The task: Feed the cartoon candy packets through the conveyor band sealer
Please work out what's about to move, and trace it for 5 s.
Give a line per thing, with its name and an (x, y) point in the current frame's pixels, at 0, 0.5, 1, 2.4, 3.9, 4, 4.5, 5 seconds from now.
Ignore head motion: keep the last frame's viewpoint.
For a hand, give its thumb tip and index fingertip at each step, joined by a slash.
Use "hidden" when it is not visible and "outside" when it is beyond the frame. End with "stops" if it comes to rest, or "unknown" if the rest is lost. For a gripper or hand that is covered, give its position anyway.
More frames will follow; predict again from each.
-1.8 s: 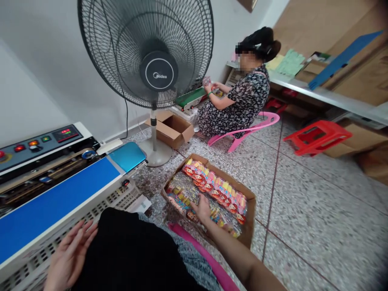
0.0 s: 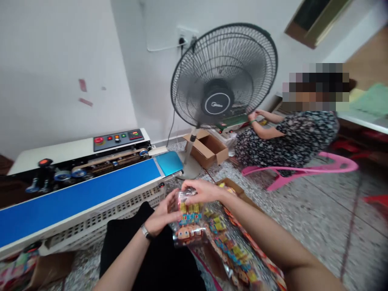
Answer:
bunch of cartoon candy packets: (190, 220) (129, 204) (122, 198) (126, 199) (122, 202) (122, 201) (126, 200) (124, 203)
cartoon candy packet: hidden hidden (134, 176) (84, 184) hidden hidden hidden hidden
cartoon candy packet: hidden hidden hidden (113, 168) (24, 186) (24, 186) (24, 186) hidden
cartoon candy packet: hidden hidden hidden hidden (151, 163) (145, 165) (101, 177) (101, 177)
cartoon candy packet: hidden hidden hidden hidden hidden hidden (134, 176) (152, 163)
left hand: (181, 212)/(180, 190) (126, 200)/(129, 192) (122, 194)/(119, 187) (124, 196)/(121, 189) (119, 198)/(116, 192) (119, 198)/(116, 192) (124, 195)/(121, 189) (121, 198)/(118, 193)
right hand: (188, 202)/(183, 192) (144, 181)/(145, 179) (140, 171)/(138, 172) (139, 165)/(138, 168) (154, 153)/(153, 155) (148, 156)/(148, 155) (137, 168)/(137, 171) (157, 154)/(156, 155)

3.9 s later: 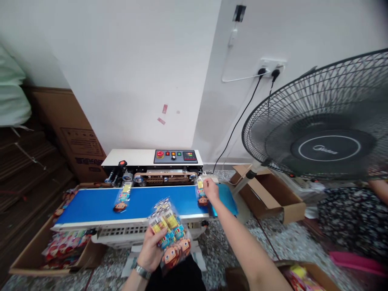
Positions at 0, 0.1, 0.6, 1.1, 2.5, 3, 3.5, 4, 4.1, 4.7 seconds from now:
cartoon candy packet: (201, 192) (195, 192) (157, 194) (157, 194) hidden hidden hidden hidden hidden hidden
cartoon candy packet: hidden hidden (186, 206) (204, 194) (91, 199) hidden hidden hidden hidden hidden
cartoon candy packet: hidden hidden hidden hidden (198, 191) (161, 193) (161, 193) (161, 193) hidden hidden
cartoon candy packet: hidden hidden hidden hidden hidden hidden hidden (200, 200) (206, 196) (174, 192)
left hand: (168, 227)/(164, 215) (168, 227)/(165, 216) (174, 227)/(170, 216) (169, 228)/(165, 217) (169, 226)/(166, 215) (173, 225)/(170, 213) (174, 228)/(172, 215) (171, 221)/(169, 213) (170, 222)/(168, 215) (175, 227)/(173, 216)
right hand: (206, 181)/(203, 182) (199, 183)/(198, 181) (191, 197)/(189, 199) (209, 183)/(206, 184) (202, 182)/(201, 183) (180, 208)/(177, 208) (177, 211)/(171, 206) (203, 190)/(202, 191) (209, 185)/(208, 186) (177, 205)/(171, 198)

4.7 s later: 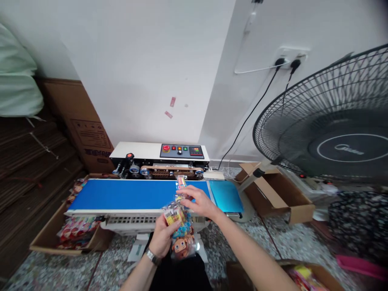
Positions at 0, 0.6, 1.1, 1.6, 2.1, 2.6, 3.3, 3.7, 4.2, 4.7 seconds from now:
bunch of cartoon candy packets: (180, 230) (180, 227) (177, 226) (178, 224) (176, 223) (177, 225) (177, 222) (174, 227) (177, 223) (175, 228)
cartoon candy packet: hidden (187, 203) (205, 188) (170, 187) (170, 187) (170, 187) hidden hidden hidden hidden
cartoon candy packet: hidden hidden hidden (189, 210) (208, 187) (171, 186) (171, 186) hidden hidden hidden
cartoon candy packet: hidden hidden hidden hidden hidden (189, 205) (187, 187) (187, 187) (187, 187) hidden
cartoon candy packet: hidden hidden hidden hidden hidden hidden hidden (210, 192) (188, 186) (188, 186)
left hand: (181, 220)/(179, 209) (178, 216)/(177, 206) (175, 215)/(175, 209) (178, 213)/(175, 204) (175, 215)/(172, 208) (177, 213)/(176, 206) (175, 212)/(174, 205) (175, 215)/(173, 211) (176, 212)/(174, 205) (177, 215)/(174, 209)
right hand: (184, 199)/(178, 191) (193, 198)/(190, 200) (210, 179)/(209, 179) (192, 198)/(189, 200) (213, 178)/(211, 179) (194, 196)/(191, 196) (189, 194)/(186, 191) (213, 183)/(212, 185) (188, 197)/(185, 194) (212, 181)/(211, 182)

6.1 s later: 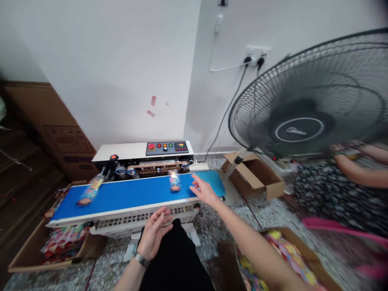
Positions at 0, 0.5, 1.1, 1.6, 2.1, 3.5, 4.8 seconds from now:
bunch of cartoon candy packets: hidden outside (256, 269) (254, 269) (258, 267) (196, 243) (165, 209)
left hand: (163, 214)/(165, 207) (168, 226)/(171, 219) (168, 228)/(170, 219) (169, 230)/(170, 220) (169, 230)/(171, 220) (199, 235)/(195, 218) (168, 205)/(164, 197)
right hand: (193, 186)/(192, 175) (294, 275)/(291, 270) (253, 257)/(256, 247) (242, 254)/(250, 244) (247, 247)/(253, 244) (187, 208)/(185, 195) (174, 199)/(176, 191)

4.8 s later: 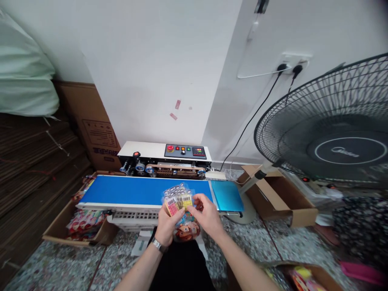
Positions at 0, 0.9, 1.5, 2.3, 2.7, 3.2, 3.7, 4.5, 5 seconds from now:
cartoon candy packet: hidden (202, 182) (160, 182) (160, 182) hidden hidden hidden hidden hidden
cartoon candy packet: hidden hidden (209, 190) (178, 180) (178, 180) (178, 180) hidden hidden hidden
cartoon candy packet: hidden hidden hidden (185, 210) (208, 193) (195, 184) (160, 184) (160, 184) hidden
cartoon candy packet: hidden hidden hidden hidden hidden hidden (190, 205) (188, 183) (188, 183)
left hand: (184, 209)/(180, 201) (176, 213)/(176, 206) (178, 212)/(176, 206) (181, 209)/(178, 202) (178, 210)/(174, 204) (178, 209)/(175, 204) (180, 208)/(176, 201) (179, 211)/(178, 205) (183, 211)/(181, 204)
right hand: (191, 205)/(193, 198) (205, 179)/(206, 174) (214, 183)/(211, 185) (188, 202)/(186, 203) (213, 184)/(210, 185) (201, 181)/(200, 178) (194, 196)/(190, 197) (191, 190)/(188, 189) (192, 195)/(188, 197)

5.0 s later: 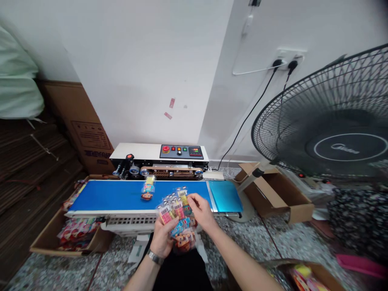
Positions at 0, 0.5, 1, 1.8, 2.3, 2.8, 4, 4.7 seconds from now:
cartoon candy packet: (185, 205) (208, 195) (190, 187) (190, 187) (190, 187) hidden hidden hidden
cartoon candy packet: hidden hidden hidden hidden (185, 217) (210, 188) (122, 188) hidden
cartoon candy packet: hidden hidden hidden hidden hidden hidden (200, 187) (149, 188)
right hand: (189, 199)/(185, 200) (209, 187)/(207, 187) (192, 192)/(190, 189) (183, 209)/(179, 198) (185, 209)/(185, 202) (209, 179)/(210, 179) (206, 180)/(204, 178) (216, 182)/(214, 183)

